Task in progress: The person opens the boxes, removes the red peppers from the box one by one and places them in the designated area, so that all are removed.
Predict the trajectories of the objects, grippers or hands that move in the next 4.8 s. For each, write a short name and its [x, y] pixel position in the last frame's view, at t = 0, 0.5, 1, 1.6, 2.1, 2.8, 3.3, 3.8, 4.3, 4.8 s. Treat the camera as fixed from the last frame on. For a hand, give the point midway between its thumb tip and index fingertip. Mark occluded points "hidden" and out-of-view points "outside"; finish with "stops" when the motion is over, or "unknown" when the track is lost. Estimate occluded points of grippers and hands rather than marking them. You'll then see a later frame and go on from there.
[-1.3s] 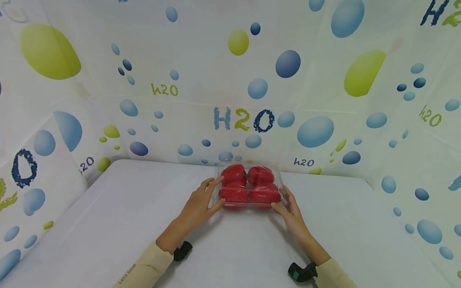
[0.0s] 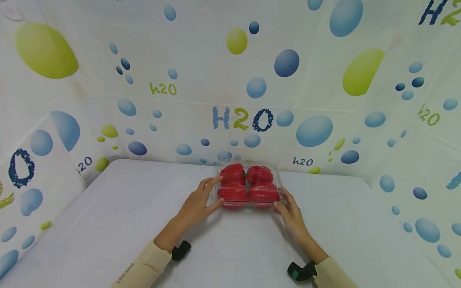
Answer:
right hand: [272, 194] [273, 194] [274, 194] [278, 193] [275, 194] [276, 194] [277, 193] [276, 192] [278, 189] [281, 187]

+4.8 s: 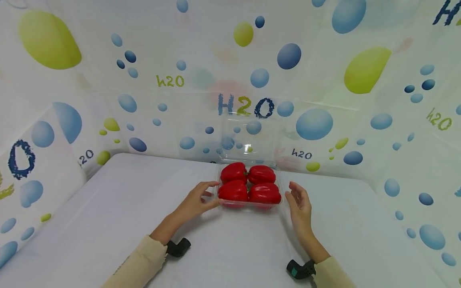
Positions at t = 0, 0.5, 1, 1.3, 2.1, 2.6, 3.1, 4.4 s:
right hand: [284, 187] [278, 188] [269, 192] [268, 191] [260, 192] [256, 192] stops

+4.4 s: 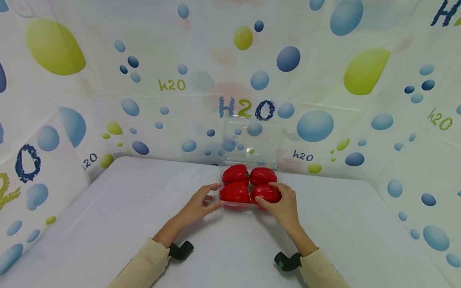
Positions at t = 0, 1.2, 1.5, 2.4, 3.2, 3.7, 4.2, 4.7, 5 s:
right hand: [258, 191] [260, 190] [261, 189] [257, 193] [259, 190] [260, 189] [263, 188] [265, 186] [266, 186]

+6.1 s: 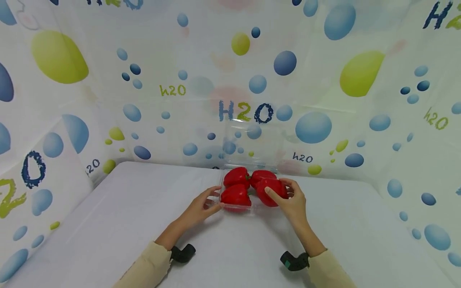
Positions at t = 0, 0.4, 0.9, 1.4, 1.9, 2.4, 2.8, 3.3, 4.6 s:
red bell pepper: [272, 192] [275, 190] [279, 189] [282, 188] [285, 187] [289, 185] [291, 185] [294, 186] [297, 188]
right hand: [269, 184] [272, 182] [277, 181] [279, 180] [282, 178] [287, 177] [290, 176] [292, 177] [295, 180]

